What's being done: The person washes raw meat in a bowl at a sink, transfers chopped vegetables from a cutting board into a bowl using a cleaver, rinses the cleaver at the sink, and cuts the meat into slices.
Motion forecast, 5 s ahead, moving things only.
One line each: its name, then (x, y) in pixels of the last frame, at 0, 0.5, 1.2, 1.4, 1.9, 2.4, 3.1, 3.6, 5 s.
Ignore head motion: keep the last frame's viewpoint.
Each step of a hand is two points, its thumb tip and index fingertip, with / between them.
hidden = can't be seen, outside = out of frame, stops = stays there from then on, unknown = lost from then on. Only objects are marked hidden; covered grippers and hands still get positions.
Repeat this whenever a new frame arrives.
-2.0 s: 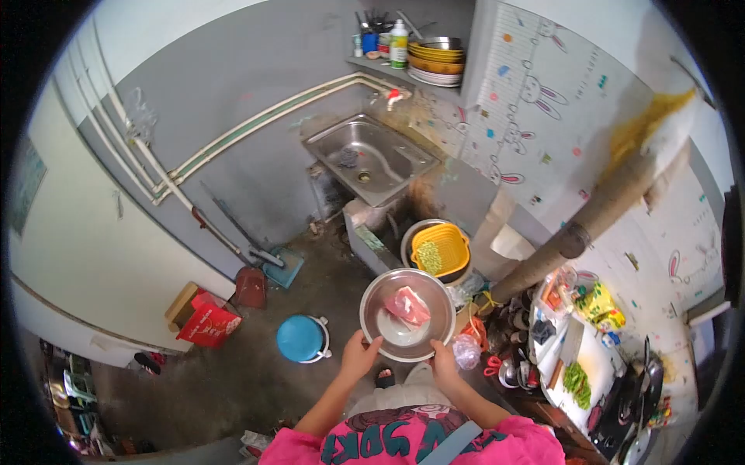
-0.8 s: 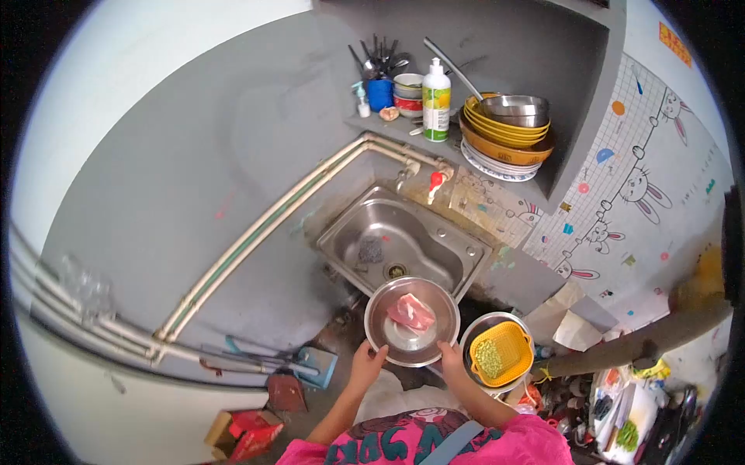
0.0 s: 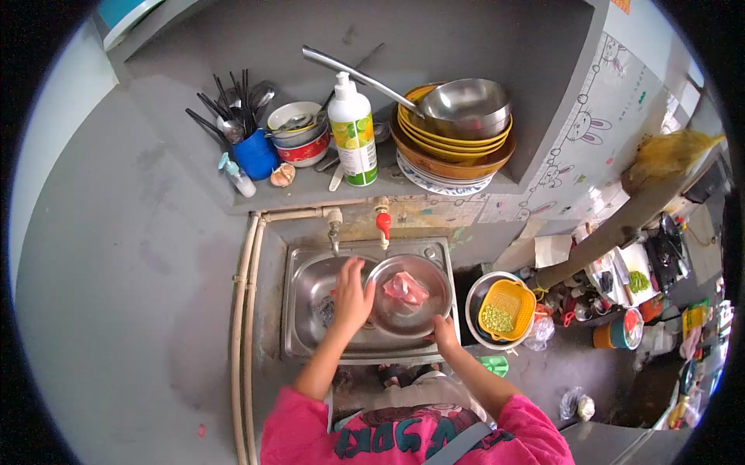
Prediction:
large steel bowl: (407, 296) (399, 280) (401, 274) (395, 275) (383, 270) (383, 277) (399, 283) (404, 295) (406, 294)
piece of raw pork: (405, 289) (394, 272) (398, 268) (392, 269) (379, 264) (379, 272) (384, 276) (407, 286) (393, 287)
left hand: (373, 281)/(362, 262) (400, 236)/(398, 217) (369, 254)/(365, 257) (361, 272)/(345, 259) (365, 291)/(365, 281) (363, 298)/(361, 287) (378, 307)/(376, 293) (383, 318)/(377, 302) (384, 320)/(381, 305)
right hand: (435, 316)/(433, 310) (422, 295)/(420, 289) (425, 290)/(423, 285) (422, 289)/(419, 286) (412, 264)/(429, 245) (396, 252)/(400, 229) (386, 285)/(384, 256) (411, 276)/(415, 271) (391, 302)/(406, 271)

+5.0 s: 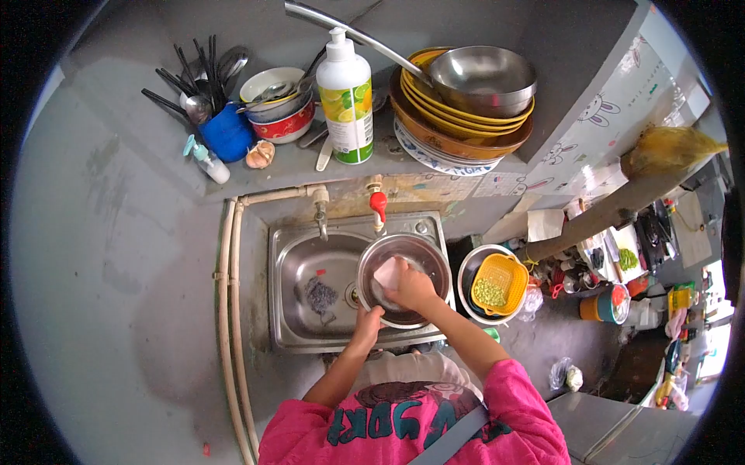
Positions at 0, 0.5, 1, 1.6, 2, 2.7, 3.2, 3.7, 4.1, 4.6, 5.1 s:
large steel bowl: (403, 280) (402, 283) (402, 280) (400, 277) (394, 280) (387, 274) (376, 271) (368, 274) (377, 283) (375, 271) (376, 255)
piece of raw pork: (390, 274) (401, 281) (399, 268) (393, 281) (397, 267) (399, 264) (425, 266) (426, 275) (407, 275) (379, 275) (381, 259)
left hand: (381, 310)/(377, 293) (382, 312)/(372, 294) (381, 311)/(373, 292) (377, 307)/(370, 288) (373, 307)/(365, 287) (359, 288)/(357, 286) (367, 294)/(371, 291) (361, 302)/(370, 297) (361, 310)/(348, 292) (363, 300)/(351, 281) (361, 287)/(350, 266)
right hand: (388, 290)/(402, 256) (410, 275)/(413, 257) (411, 277)/(396, 255) (399, 291)/(397, 265) (396, 276)/(407, 253) (395, 275)/(405, 254) (420, 267)/(419, 260) (421, 273)/(417, 266) (402, 277)/(402, 274) (384, 242)/(393, 219) (378, 213)/(384, 194)

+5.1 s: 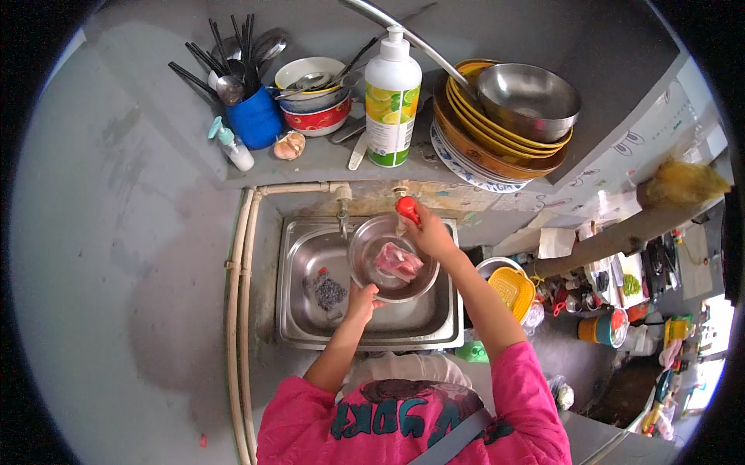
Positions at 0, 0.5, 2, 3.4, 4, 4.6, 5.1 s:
large steel bowl: (393, 258) (393, 260) (395, 269) (413, 284) (411, 286) (407, 281) (394, 275)
piece of raw pork: (398, 263) (397, 265) (396, 275) (406, 271) (415, 276) (411, 274) (439, 266)
left hand: (376, 289)/(366, 267) (376, 292)/(365, 271) (379, 299)/(368, 280) (392, 313)/(384, 293) (392, 315)/(381, 293) (385, 309)/(375, 291) (371, 291)/(368, 287)
right hand: (404, 218)/(411, 199) (408, 221)/(411, 201) (401, 258)/(407, 235) (404, 282)/(422, 259) (426, 276)/(423, 264) (411, 289)/(421, 270) (436, 273)/(439, 266)

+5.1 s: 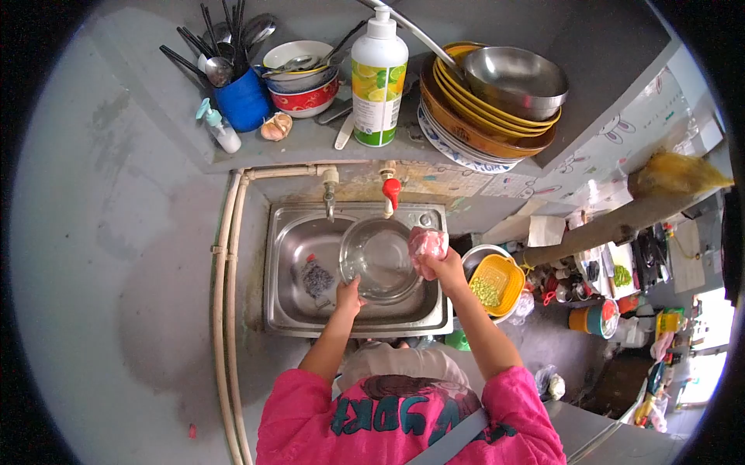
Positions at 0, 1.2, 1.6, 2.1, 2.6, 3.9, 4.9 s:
large steel bowl: (382, 260) (365, 272) (357, 278) (363, 276) (410, 276) (428, 261) (347, 275)
piece of raw pork: (427, 249) (422, 259) (418, 264) (429, 267) (410, 295) (432, 285) (361, 293)
small steel bowl: (514, 81) (514, 81) (514, 81) (514, 81) (514, 81) (511, 74) (436, 224)
left hand: (359, 276)/(356, 272) (355, 293)/(372, 293) (353, 298)/(366, 298) (349, 305)/(351, 304) (381, 301)/(374, 278) (390, 287)/(402, 283) (326, 304)/(336, 296)
right hand: (424, 255)/(427, 250) (418, 265)/(423, 255) (421, 265)/(415, 265) (421, 269)/(430, 263) (412, 301)/(411, 280) (548, 118)/(551, 106) (467, 289)/(474, 278)

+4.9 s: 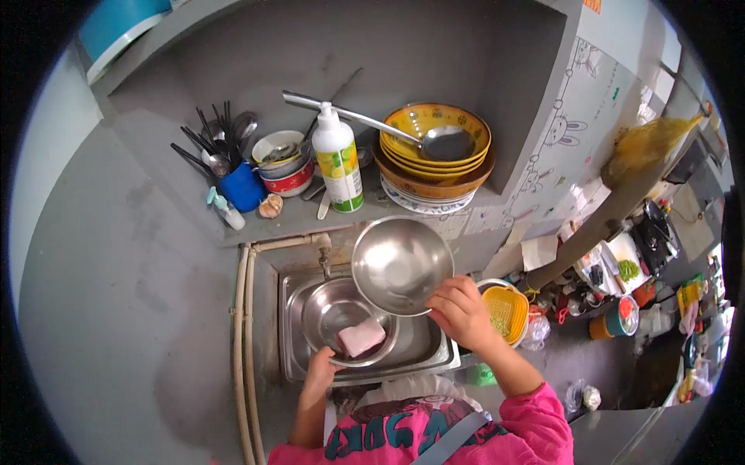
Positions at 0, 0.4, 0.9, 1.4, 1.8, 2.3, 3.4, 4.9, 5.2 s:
large steel bowl: (347, 323) (342, 322) (367, 324) (482, 358) (567, 379) (604, 361) (644, 287) (617, 239) (617, 239)
piece of raw pork: (361, 337) (351, 338) (372, 340) (481, 369) (557, 390) (596, 372) (642, 283) (616, 236) (616, 236)
small steel bowl: (403, 265) (411, 309) (433, 318) (546, 367) (598, 408) (622, 399) (666, 300) (649, 253) (641, 244)
left hand: (331, 349)/(340, 342) (321, 350)/(326, 341) (339, 346)/(348, 340) (446, 375)/(451, 370) (538, 387)/(540, 388) (588, 365)/(583, 365) (635, 303)/(631, 302) (611, 253)/(605, 253) (616, 265)/(612, 265)
right hand: (433, 311)/(433, 300) (428, 325)/(428, 325) (440, 342)/(443, 339) (538, 397)/(544, 392) (584, 431)/(590, 429) (611, 415)/(615, 414) (668, 313)/(669, 311) (654, 261)/(655, 259) (646, 252)/(646, 250)

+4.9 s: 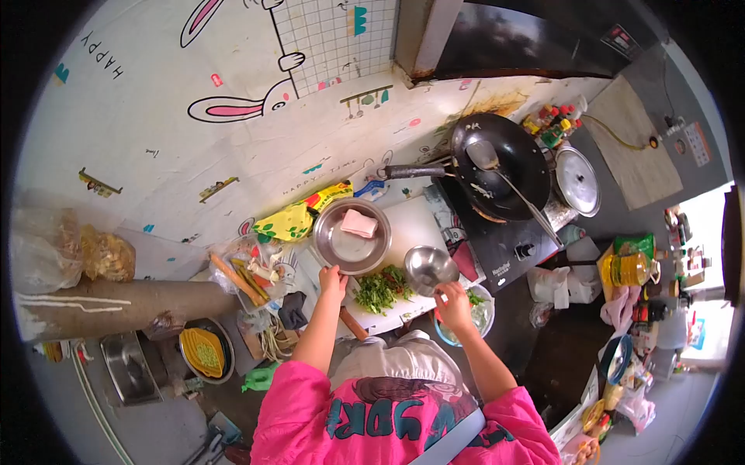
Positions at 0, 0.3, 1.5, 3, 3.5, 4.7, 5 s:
small steel bowl: (431, 270) (421, 238) stops
cleaver with wooden handle: (325, 284) (325, 284) (322, 294) (386, 264) (480, 272) (455, 297) (458, 296)
left hand: (336, 265)/(331, 261) (332, 296)/(327, 294) (337, 319)/(335, 318) (366, 322)/(359, 303) (405, 305)/(407, 295) (410, 287)/(410, 268) (415, 291)/(414, 267)
right hand: (438, 295)/(439, 289) (428, 263)/(428, 257) (392, 318)/(385, 312) (369, 303)/(366, 296) (469, 303)/(466, 296) (461, 323)/(461, 320) (465, 321)/(464, 319)

